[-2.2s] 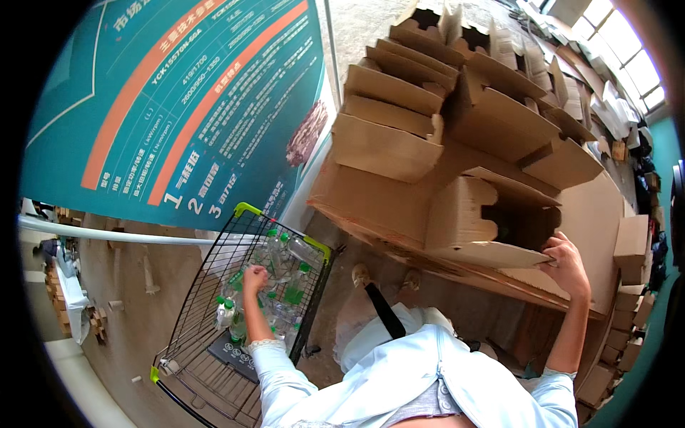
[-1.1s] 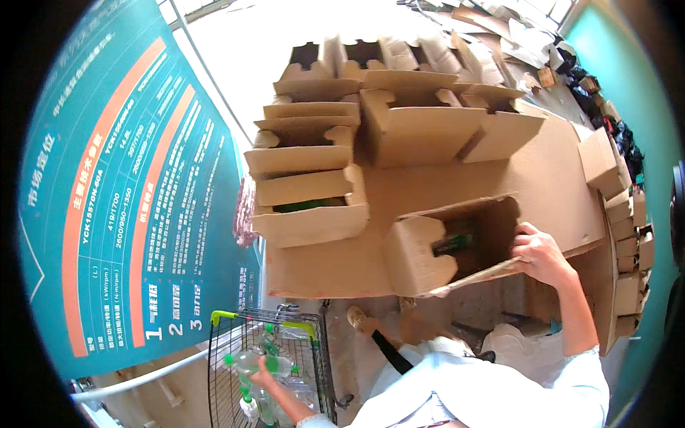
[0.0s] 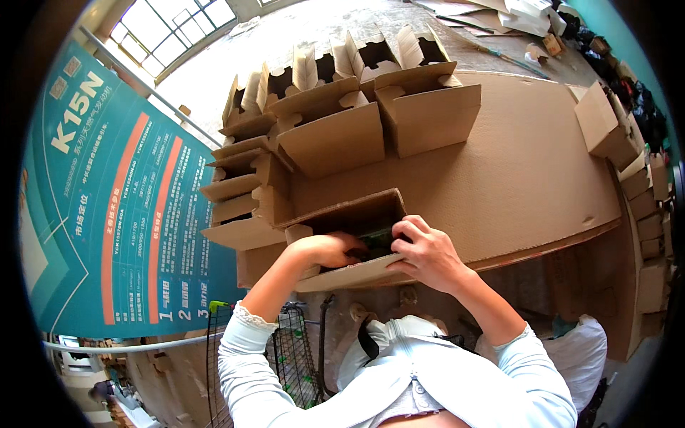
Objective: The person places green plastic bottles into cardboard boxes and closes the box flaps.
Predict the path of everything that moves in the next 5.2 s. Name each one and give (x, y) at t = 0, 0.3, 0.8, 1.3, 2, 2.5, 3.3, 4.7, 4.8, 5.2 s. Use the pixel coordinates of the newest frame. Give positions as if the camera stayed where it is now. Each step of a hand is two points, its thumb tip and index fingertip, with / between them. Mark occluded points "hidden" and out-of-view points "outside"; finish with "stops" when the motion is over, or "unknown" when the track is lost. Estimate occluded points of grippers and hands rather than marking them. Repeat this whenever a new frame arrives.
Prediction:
brown cardboard box: (348, 241) (350, 241) (346, 243) (343, 245) (331, 186) (332, 185) (326, 193) (332, 185) stops
brown cardboard box: (606, 122) (606, 122) (606, 122) (606, 122) (606, 122) (606, 122) (614, 126) (457, 222) (442, 235) (424, 250)
left hand: (356, 264)/(363, 250) (313, 274)/(304, 252) (328, 267)/(311, 233) (337, 285)/(312, 237) (314, 217)/(294, 175) (318, 215)/(299, 171) (291, 220)/(272, 188) (332, 294)/(314, 269) (298, 310)/(283, 295) (273, 360)/(268, 362)
right hand: (394, 268)/(390, 243) (398, 264)/(403, 230) (383, 255)/(366, 199) (404, 268)/(364, 211) (376, 195)/(340, 149) (372, 202)/(344, 167) (600, 156)/(612, 143) (530, 250)/(525, 247) (524, 266)/(517, 263) (510, 264)/(491, 241)

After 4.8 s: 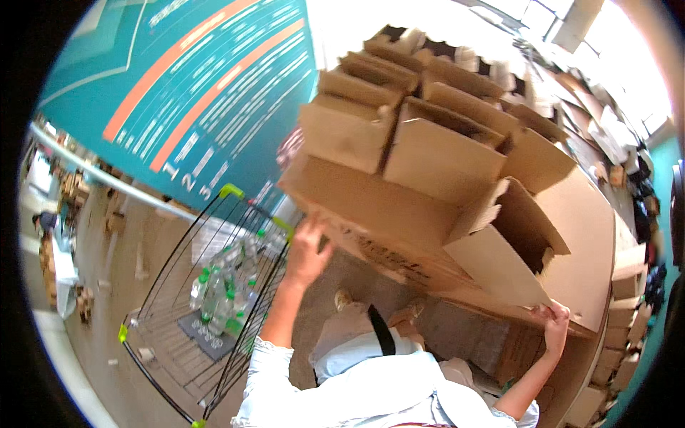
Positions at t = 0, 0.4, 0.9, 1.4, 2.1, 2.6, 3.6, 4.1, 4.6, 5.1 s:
brown cardboard box: (506, 244) (489, 247) (496, 247) (490, 234) (595, 228) (622, 208) (483, 239) (483, 238) (483, 216) (611, 221)
clear bottle with green cap: hidden hidden (234, 296) (221, 290) (535, 241) hidden hidden hidden (477, 230) hidden
clear bottle with green cap: hidden (273, 243) (273, 243) (273, 243) hidden hidden (280, 249) (281, 256) (221, 223) (500, 219)
left hand: (330, 242)/(326, 218) (240, 282)/(232, 281) (246, 320)/(236, 311) (236, 294)/(216, 282) (515, 264)/(534, 218) (456, 250)/(458, 247) (274, 258)/(267, 255) (287, 252)/(282, 256) (230, 232)/(221, 210) (489, 242)/(488, 208)
right hand: (541, 306)/(537, 300) (540, 295)/(539, 269) (536, 303)/(536, 289) (516, 308)/(525, 304) (506, 287)/(514, 284) (505, 276)/(515, 275) (541, 287)/(543, 279) (536, 283)/(538, 275) (517, 276)/(521, 275) (500, 273)/(512, 268)

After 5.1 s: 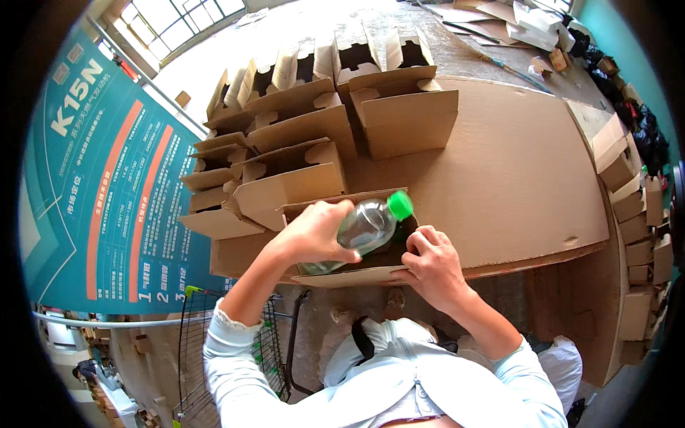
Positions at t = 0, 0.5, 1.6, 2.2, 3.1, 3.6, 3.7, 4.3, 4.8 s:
brown cardboard box: (348, 241) (355, 233) (351, 242) (411, 191) (402, 159) (410, 155) (406, 161) (410, 161) (412, 153)
brown cardboard box: (612, 152) (612, 152) (612, 152) (612, 152) (621, 153) (620, 153) (618, 148) (556, 194) (399, 265)
left hand: (356, 259)/(344, 223) (355, 247)/(356, 218) (334, 287)/(304, 229) (389, 235)/(374, 188) (349, 205)/(335, 157) (353, 202)/(342, 156) (350, 206)/(336, 159) (361, 198)/(354, 153) (341, 290)/(356, 260)
right hand: (398, 277)/(409, 267) (397, 271)/(399, 237) (404, 274)/(376, 213) (458, 218)/(436, 166) (616, 153)/(628, 148) (609, 156)/(610, 164) (608, 160)/(608, 167) (558, 249)/(555, 240) (464, 289)/(441, 294)

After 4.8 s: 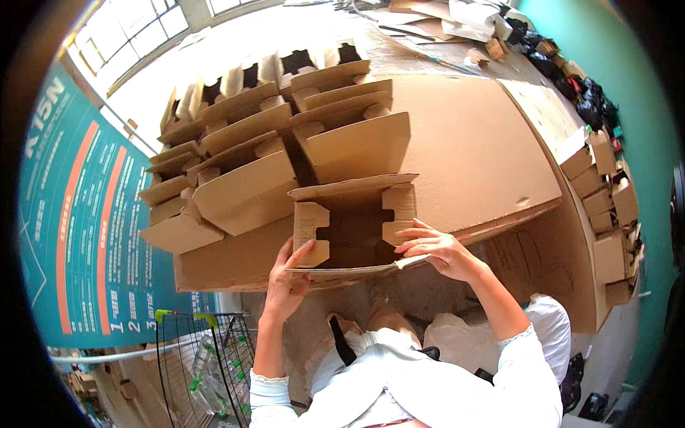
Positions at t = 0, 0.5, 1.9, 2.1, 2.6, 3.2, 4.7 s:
brown cardboard box: (353, 227) (327, 227) (405, 187) (381, 197) (316, 236) (344, 198) (340, 212)
clear bottle with green cap: hidden hidden (242, 368) (249, 370) (189, 361) (323, 221) hidden
left hand: (304, 278)/(313, 244) (306, 279)/(299, 249) (249, 360)/(242, 375) (246, 362)/(248, 374) (192, 372)/(191, 351) (322, 245)/(304, 216) (200, 352)/(202, 352)
right hand: (424, 255)/(402, 258) (395, 256)/(374, 229) (474, 197)/(460, 193) (453, 212)/(437, 206) (399, 249)/(387, 238) (382, 246)/(383, 241) (410, 219)/(405, 205)

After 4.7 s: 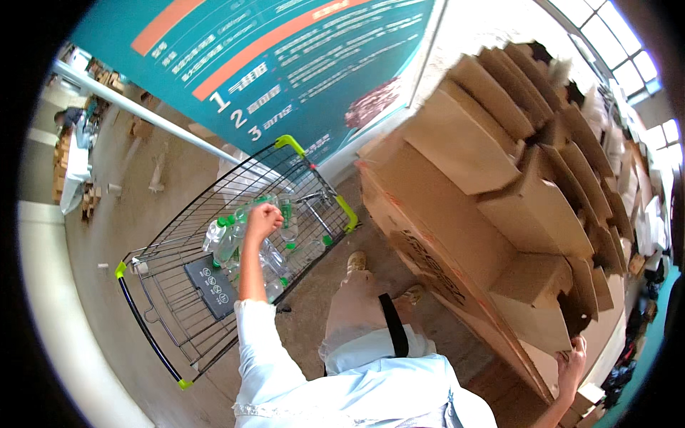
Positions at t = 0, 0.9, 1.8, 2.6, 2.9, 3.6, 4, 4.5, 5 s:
brown cardboard box: (544, 300) (543, 303) (579, 326) (581, 313) (566, 311) (570, 317) (572, 336) (581, 349) (597, 337)
clear bottle with green cap: hidden (285, 215) (529, 301) hidden hidden hidden hidden hidden hidden
left hand: (278, 213)/(280, 215) (297, 223)/(279, 204) (521, 313)/(526, 295) (534, 296)/(569, 271) (503, 314)/(549, 281) (504, 307)/(556, 280) (506, 333)/(556, 292) (528, 363)/(566, 339) (557, 360)/(584, 339)
right hand: (557, 355)/(564, 346) (553, 364)/(559, 357) (542, 344)/(546, 342) (551, 323)/(586, 303) (527, 344)/(563, 304) (532, 344)/(562, 306) (540, 350)/(564, 319) (559, 361)/(584, 349) (579, 343)/(587, 334)

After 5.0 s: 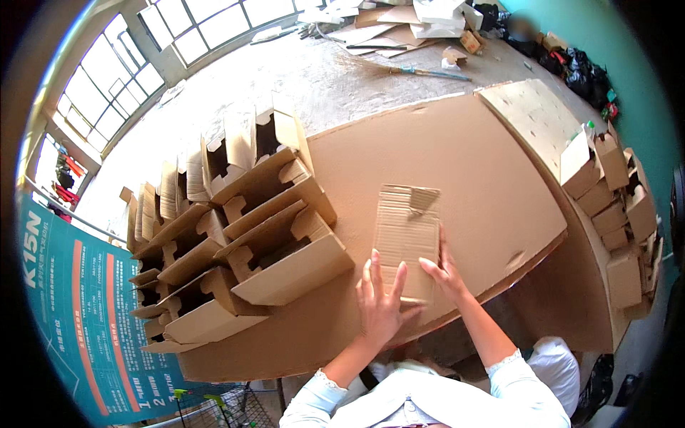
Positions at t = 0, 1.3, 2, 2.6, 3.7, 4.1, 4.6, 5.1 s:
brown cardboard box: (407, 244) (331, 139) (332, 130) stops
brown cardboard box: (579, 164) (580, 169) (444, 238) (283, 332) (292, 328) (286, 335) (285, 345) (275, 347)
clear bottle with green cap: hidden hidden hidden hidden (247, 414) (180, 420) (285, 344) (299, 346)
left hand: (421, 306)/(404, 265) (318, 168)/(314, 137) (349, 228)/(351, 199) outside (247, 411)/(244, 414) (185, 425)/(177, 411) (288, 370)/(271, 338) (283, 351)/(288, 339)
right hand: (420, 262)/(436, 223) (570, 173)/(578, 161) (496, 264)/(495, 263) (342, 351)/(327, 352) (331, 350)/(320, 346) (328, 353)/(325, 351) (332, 363)/(331, 361) (316, 369)/(309, 365)

